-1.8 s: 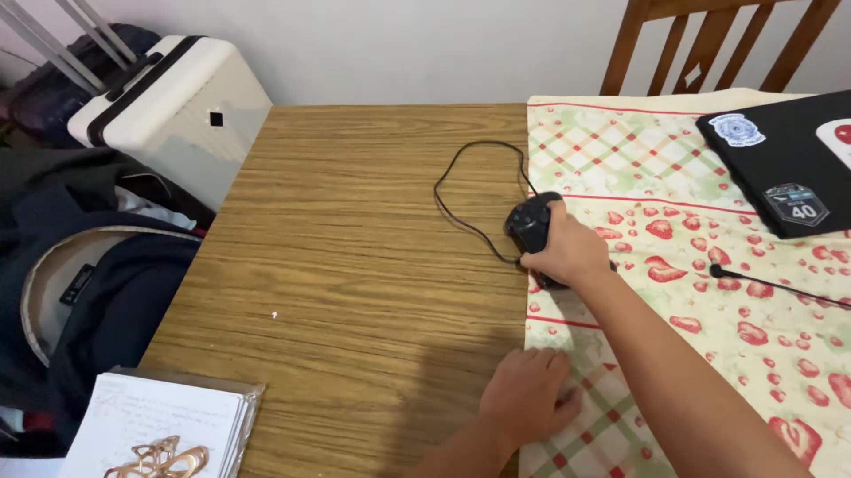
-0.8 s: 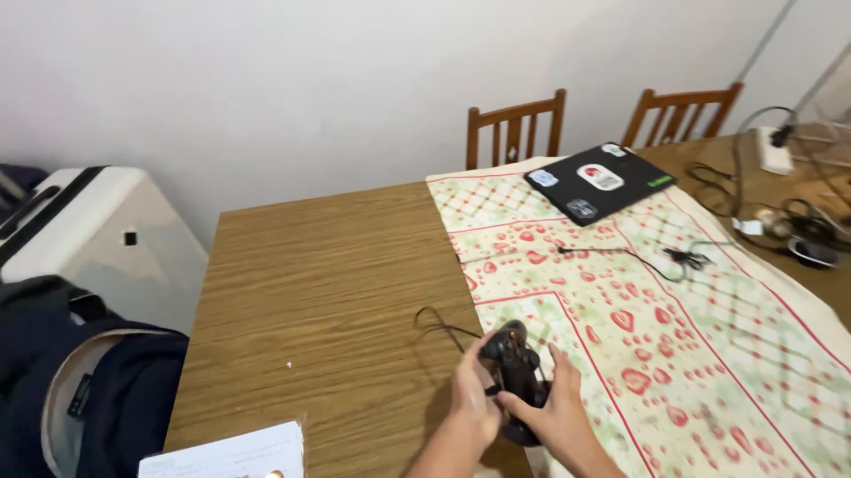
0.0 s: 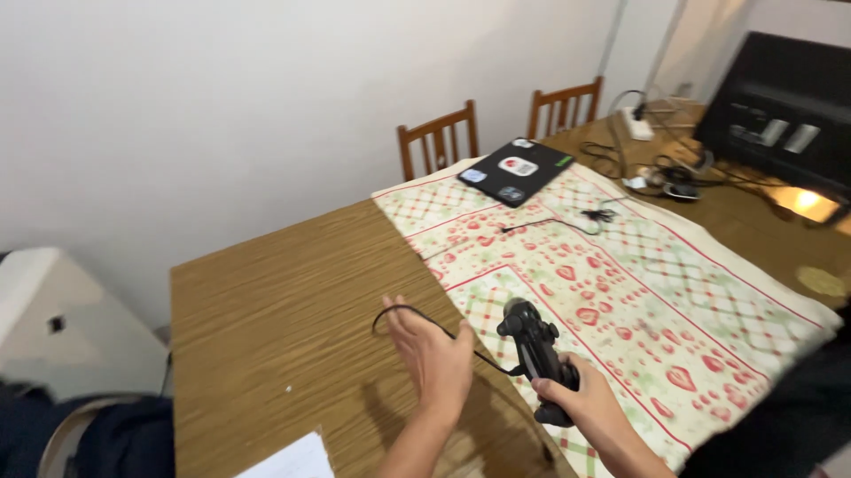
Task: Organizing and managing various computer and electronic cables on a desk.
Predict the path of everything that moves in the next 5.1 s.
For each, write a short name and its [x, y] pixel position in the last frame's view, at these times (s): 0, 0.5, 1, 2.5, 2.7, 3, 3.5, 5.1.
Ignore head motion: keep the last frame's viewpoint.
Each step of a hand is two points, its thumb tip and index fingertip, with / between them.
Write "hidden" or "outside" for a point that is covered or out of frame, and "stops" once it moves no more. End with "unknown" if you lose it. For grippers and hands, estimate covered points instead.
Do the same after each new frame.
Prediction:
black game controller with cable: [537, 356] [752, 401] hidden hidden outside outside outside outside
left hand: [465, 324]/[396, 303] [667, 318]/[658, 294] unknown
right hand: [536, 382]/[537, 369] [777, 443]/[738, 417] unknown

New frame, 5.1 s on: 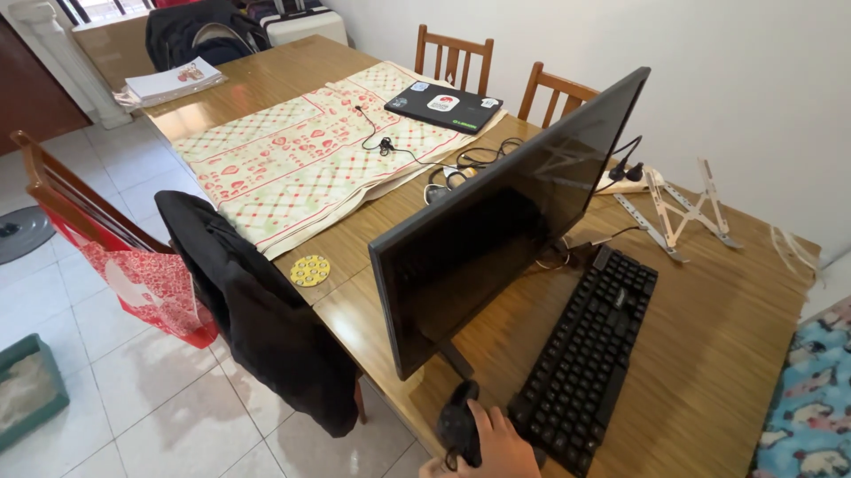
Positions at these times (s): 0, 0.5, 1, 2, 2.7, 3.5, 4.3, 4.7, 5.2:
black game controller with cable: [460, 425] [469, 431] [486, 453] stops
black keyboard: [588, 356] [588, 356] [588, 356] [588, 356] [579, 348] [594, 339] [583, 332] [581, 342] [588, 341]
right hand: [455, 459]/[469, 402] [463, 459]/[479, 396] [507, 411]/[516, 369] [658, 372]/[646, 351] [610, 291]/[610, 282] [633, 309]/[618, 280] [625, 304]/[613, 275] [628, 313]/[612, 280] [622, 310]/[606, 279]

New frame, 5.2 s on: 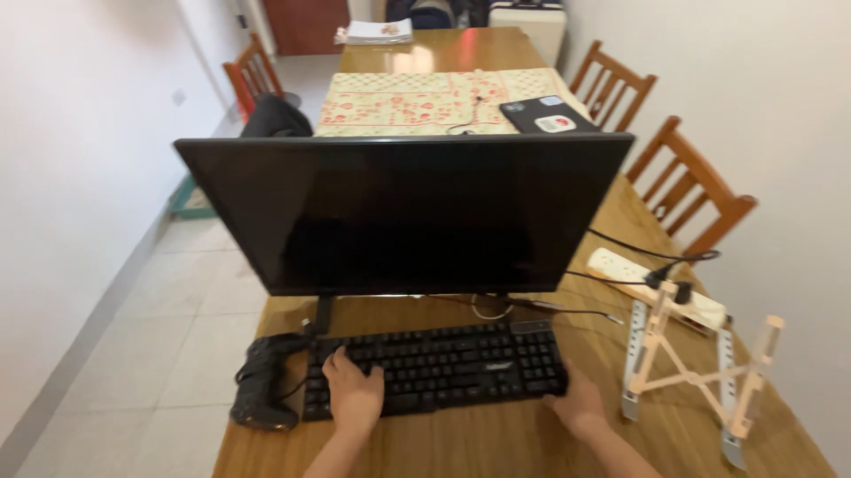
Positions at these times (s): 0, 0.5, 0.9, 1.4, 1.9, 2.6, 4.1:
black keyboard: [436, 370] [441, 363] [533, 312] stops
folding laptop stand: [694, 372] [694, 372] [673, 365] [669, 367] [653, 369] [637, 368] [633, 368]
left hand: [376, 365]/[342, 351] [522, 352]/[510, 329] [608, 337]/[616, 352] [602, 348]/[612, 360] [598, 348]/[602, 358] [602, 390]/[584, 367] [595, 349]/[595, 362]
right hand: [545, 396]/[560, 356] [754, 371]/[791, 364] [724, 373]/[702, 371] [713, 379]/[692, 384] [703, 377]/[683, 382] [746, 356]/[737, 353] [687, 309]/[674, 265]

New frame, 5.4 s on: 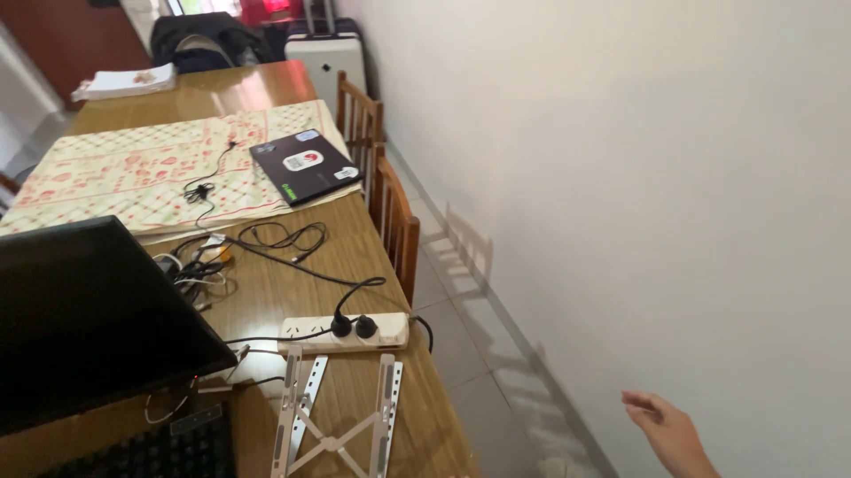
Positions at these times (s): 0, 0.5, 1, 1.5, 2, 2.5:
right hand: [630, 406]/[623, 399] [511, 261]/[505, 265] [455, 151]/[457, 166] [367, 131]/[364, 137] [284, 145]/[278, 149] [269, 175]/[259, 181]

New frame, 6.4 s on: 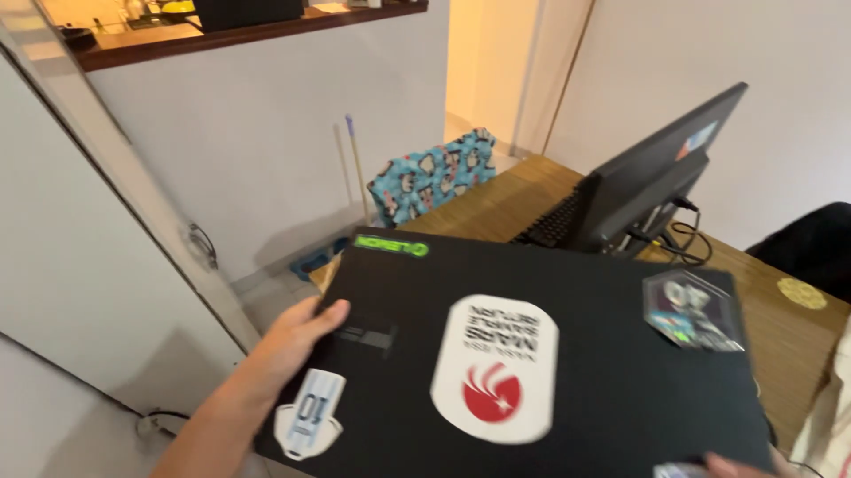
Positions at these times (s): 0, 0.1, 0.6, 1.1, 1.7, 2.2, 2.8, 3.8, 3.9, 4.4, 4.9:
black laptop with stickers: [499, 365] [451, 329] [382, 202] [402, 180] [450, 178] [463, 192] [478, 206] [481, 212] [481, 213] [486, 222] [488, 215]
left hand: [344, 303]/[358, 304] [299, 286]/[316, 286] [234, 193]/[275, 189] [360, 173]/[371, 171] [401, 144]/[418, 147] [408, 182]/[414, 180] [421, 200]/[421, 195] [432, 223]/[425, 211] [434, 227]/[425, 213] [439, 233]/[434, 229] [512, 253]/[527, 245]

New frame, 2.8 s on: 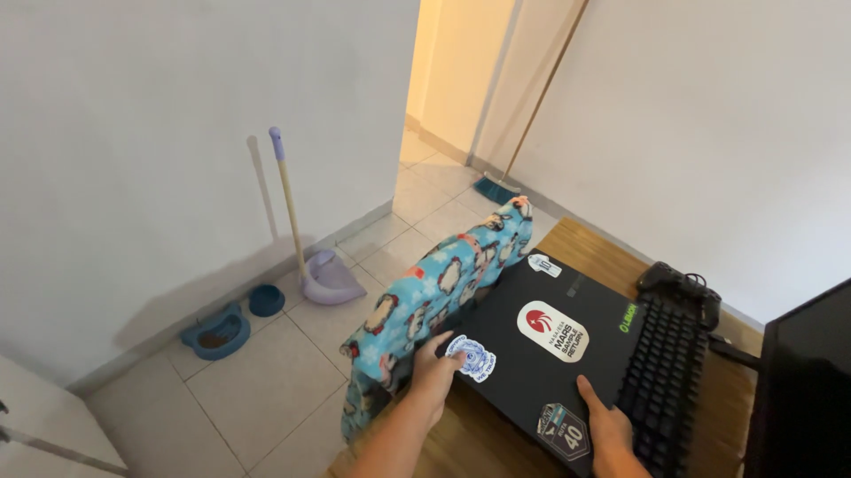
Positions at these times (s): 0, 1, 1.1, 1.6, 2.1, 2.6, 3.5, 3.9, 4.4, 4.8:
left hand: [463, 354]/[453, 331] [460, 361]/[445, 335] [463, 366]/[444, 336] [484, 397]/[469, 381] outside outside outside outside outside outside
right hand: [579, 374]/[588, 406] [569, 383]/[577, 388] [570, 382]/[575, 384] outside outside outside outside outside outside outside

